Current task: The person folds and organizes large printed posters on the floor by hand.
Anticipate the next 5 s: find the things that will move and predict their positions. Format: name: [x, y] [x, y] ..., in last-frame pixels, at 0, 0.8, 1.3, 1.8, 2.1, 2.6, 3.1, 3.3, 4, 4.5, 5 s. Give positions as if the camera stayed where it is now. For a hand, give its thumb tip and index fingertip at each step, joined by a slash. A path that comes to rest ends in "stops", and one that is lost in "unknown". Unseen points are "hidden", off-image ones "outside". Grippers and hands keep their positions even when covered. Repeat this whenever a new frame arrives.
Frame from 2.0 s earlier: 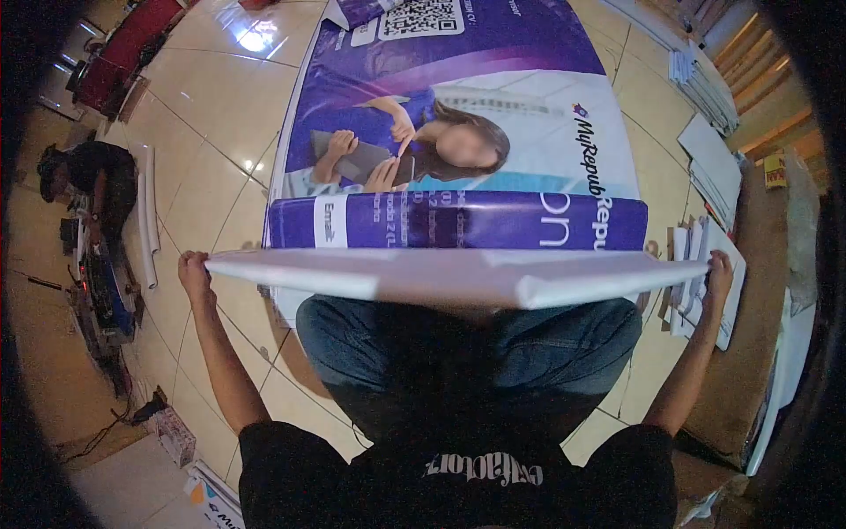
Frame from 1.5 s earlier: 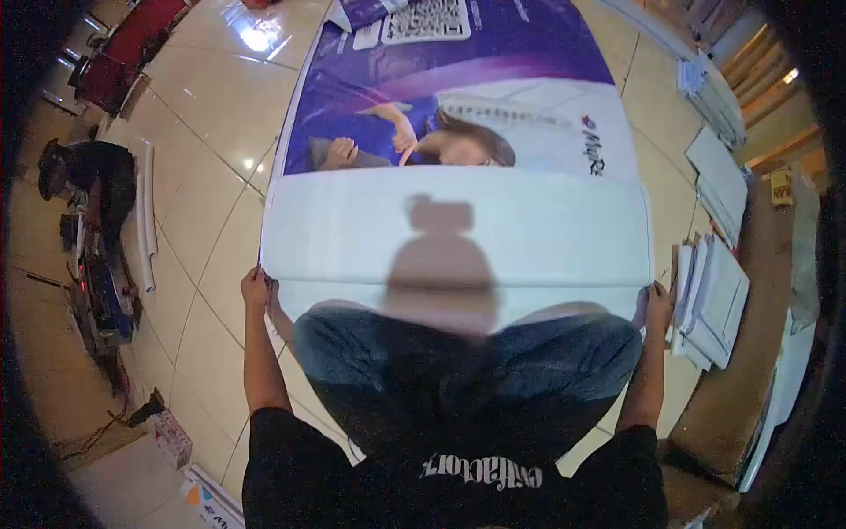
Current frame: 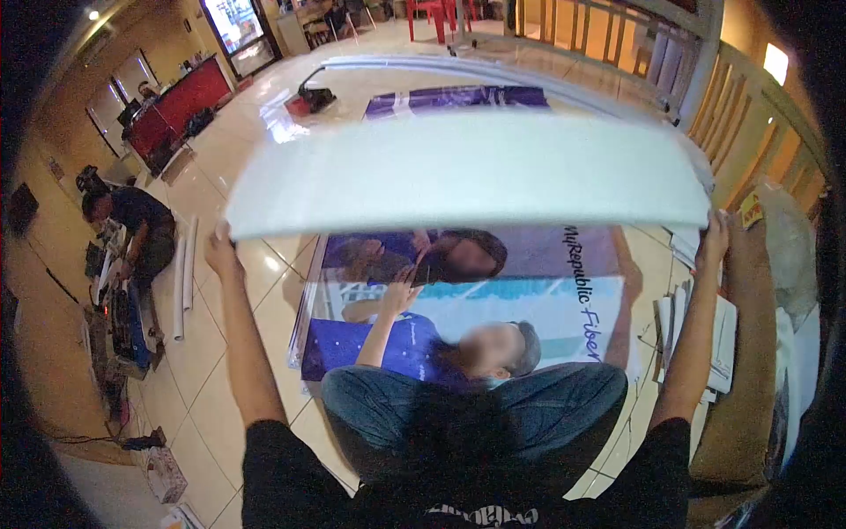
purple printed banner with white back: [469, 179] [484, 282] [458, 301] [466, 294] [471, 303] [495, 313] [500, 306] [511, 286] [473, 241] [453, 257] [455, 263]
left hand: [227, 224]/[225, 225] [303, 331]/[299, 328] [263, 277]/[256, 273] [309, 319]/[303, 327] [299, 324]/[302, 331] [312, 328]/[319, 328] [318, 321]/[326, 321] [353, 275]/[359, 274] [444, 239]/[445, 244] [426, 319]/[418, 311] [405, 307]/[418, 284]
right hand: [711, 211]/[708, 209] [644, 317]/[646, 311] [677, 267]/[672, 266] [633, 312]/[636, 318] [636, 321]/[631, 328] [633, 325]/[633, 324] [628, 330]/[628, 328] [642, 335]/[644, 332] [474, 344]/[472, 341] [500, 321]/[515, 319] [518, 320]/[499, 293]

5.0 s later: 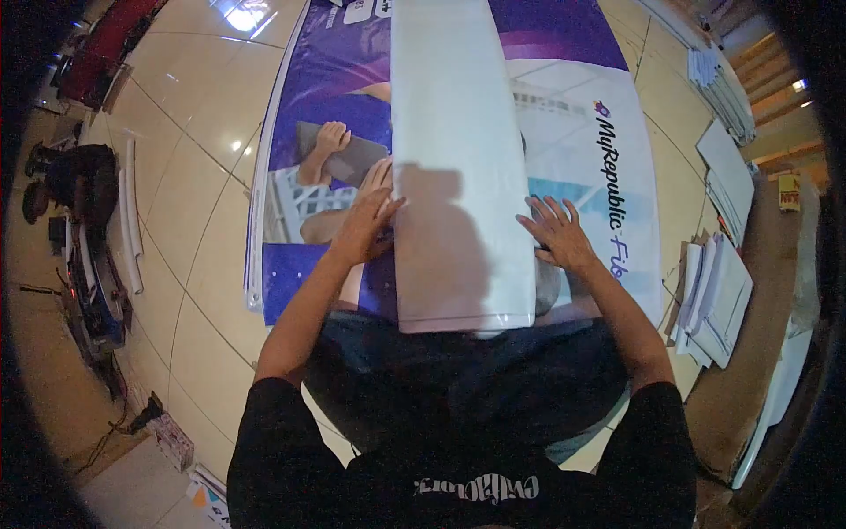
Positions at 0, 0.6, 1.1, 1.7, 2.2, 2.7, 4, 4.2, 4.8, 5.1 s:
purple printed banner with white back: [460, 165] [454, 103] [452, 99] [463, 173] [461, 127] [480, 174] [477, 210] [474, 205] [478, 165] [474, 198]
left hand: [385, 231]/[404, 199] [399, 158]/[398, 166] [396, 168]/[387, 166] [372, 233]/[381, 194] [401, 199]/[402, 175] [411, 238]/[400, 227] [385, 260]/[400, 214] [392, 252]/[418, 200] [414, 199]/[400, 194] [414, 236]/[404, 240]
right hand: [543, 253]/[522, 216] [522, 169]/[522, 180] [525, 162]/[529, 171] [559, 258]/[536, 210] [543, 175]/[519, 169] [538, 249]/[556, 239] [568, 276]/[547, 221] [559, 264]/[530, 204] [543, 213]/[546, 211] [545, 236]/[552, 237]

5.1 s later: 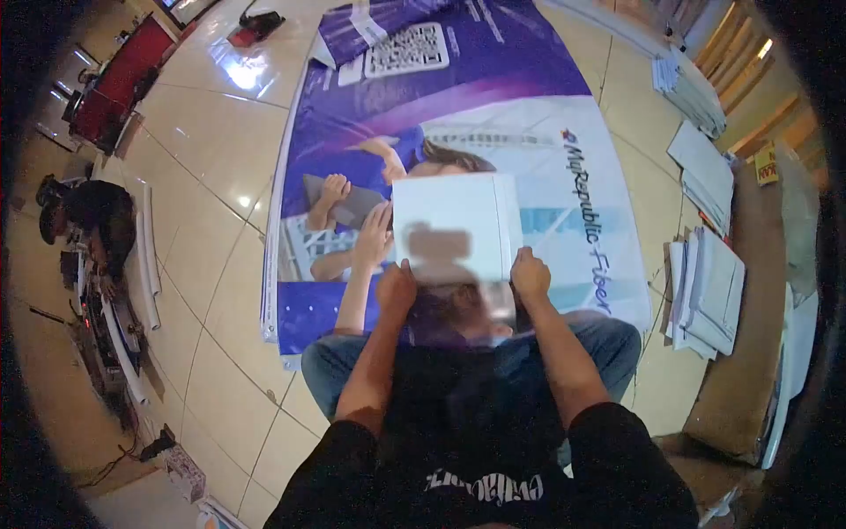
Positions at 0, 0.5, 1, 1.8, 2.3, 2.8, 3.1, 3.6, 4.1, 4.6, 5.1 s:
purple printed banner with white back: [456, 229] [456, 236] [455, 220] [467, 256] [723, 314] [645, 397] [664, 391] [662, 386] [670, 387] [671, 381] [681, 394]
left hand: [408, 265]/[400, 271] [437, 220]/[419, 195] [453, 260]/[436, 234] [463, 324]/[464, 320] [462, 344]/[477, 339] [379, 305]/[408, 309] [392, 306]/[415, 312] [424, 309]/[434, 315] [435, 322]/[441, 325] [440, 331]/[442, 334] [438, 338]/[441, 341]
right hand: [522, 254]/[529, 255] [487, 220]/[504, 196] [502, 253]/[521, 232] [514, 300]/[523, 299] [731, 404]/[745, 395] [642, 412]/[659, 396] [666, 394]/[686, 382] [678, 421]/[687, 430] [647, 434]/[652, 438] [691, 440]/[699, 437] [692, 438]/[705, 414]

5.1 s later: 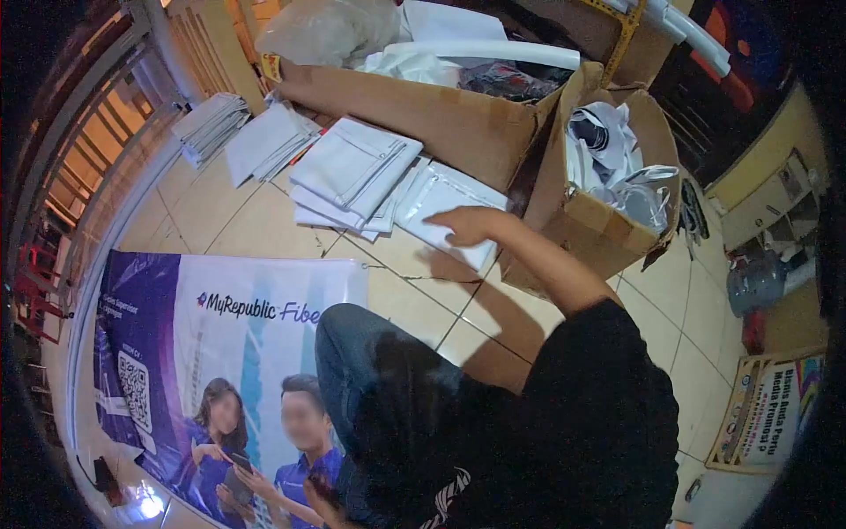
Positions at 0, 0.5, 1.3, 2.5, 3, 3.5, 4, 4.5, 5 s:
long white sheet strip: hidden hidden hidden hidden [249, 345] [262, 467] [251, 437] [221, 420] [219, 436]
left hand: [310, 480]/[317, 475] [300, 480]/[313, 477] [294, 488]/[310, 487] unknown
right hand: [460, 237]/[438, 216] [588, 178]/[599, 178] [603, 131]/[603, 128] unknown

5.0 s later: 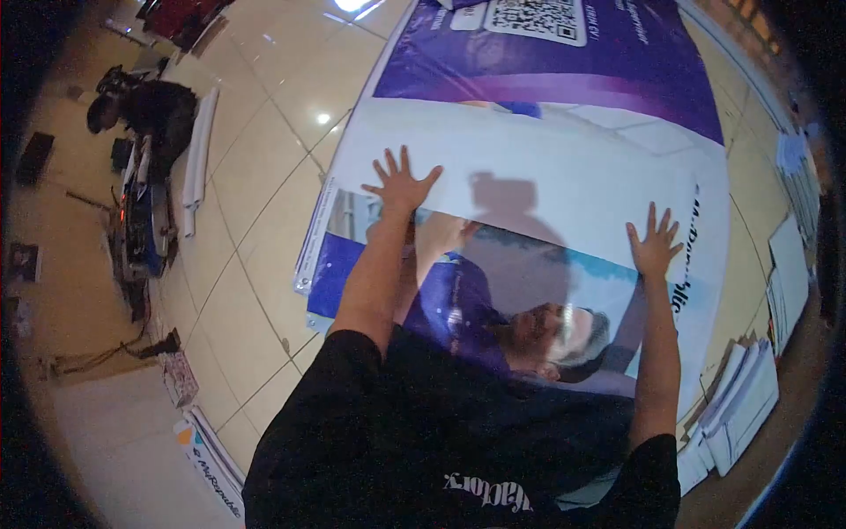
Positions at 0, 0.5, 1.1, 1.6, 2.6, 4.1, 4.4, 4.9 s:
purple printed banner with white back: [542, 112] [542, 112] [511, 244] [525, 293] [531, 322] [544, 165] [559, 169] [551, 169]
right hand: [629, 227]/[655, 205] [679, 320]/[700, 291] [688, 408]/[698, 405] [756, 400]/[760, 392] [732, 441]/[726, 442] [710, 346]/[708, 349] [709, 333]/[708, 341] [661, 245]/[665, 228]

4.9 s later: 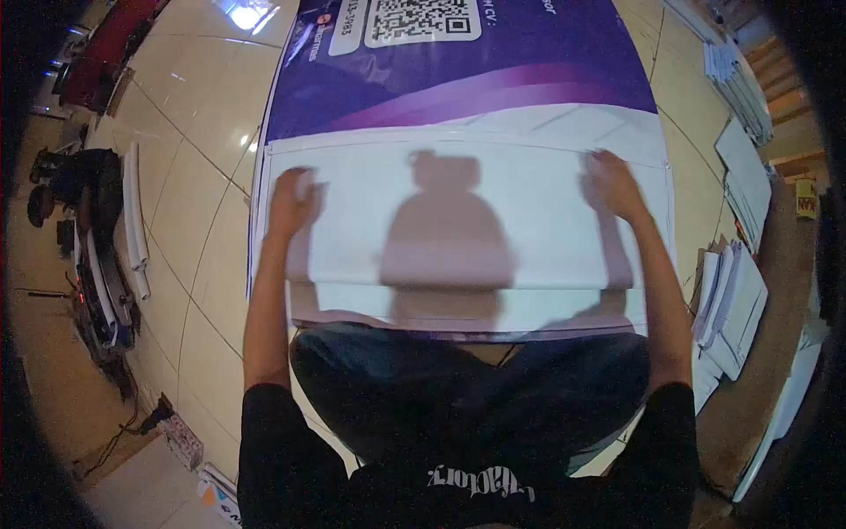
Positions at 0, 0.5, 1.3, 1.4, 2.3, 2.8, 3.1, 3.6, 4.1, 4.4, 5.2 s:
purple printed banner with white back: [460, 132] [475, 137] [489, 159] [493, 158] [453, 163] [450, 158] [450, 172] [431, 317] [431, 213] [449, 195] [450, 170]
long white sheet strip: [423, 135] [457, 137] [466, 163] [469, 162] hidden hidden hidden hidden hidden hidden hidden
left hand: [312, 189]/[302, 173] [390, 159]/[385, 146] [378, 167]/[377, 161] [378, 173]/[375, 168] [274, 287]/[255, 273] [261, 293]/[256, 298] [236, 300]/[242, 309] [189, 368]/[186, 362] [182, 221]/[188, 216] [246, 265]/[253, 272] [244, 279]/[243, 285]
right hand: [596, 179]/[596, 161] [495, 149]/[498, 139] [521, 167]/[523, 164] [521, 164]/[520, 155] [650, 287]/[664, 269] [672, 295]/[668, 297] [692, 300]/[690, 302] [724, 381]/[726, 366] [745, 229]/[735, 222] [675, 276]/[670, 280] [674, 281]/[671, 289]

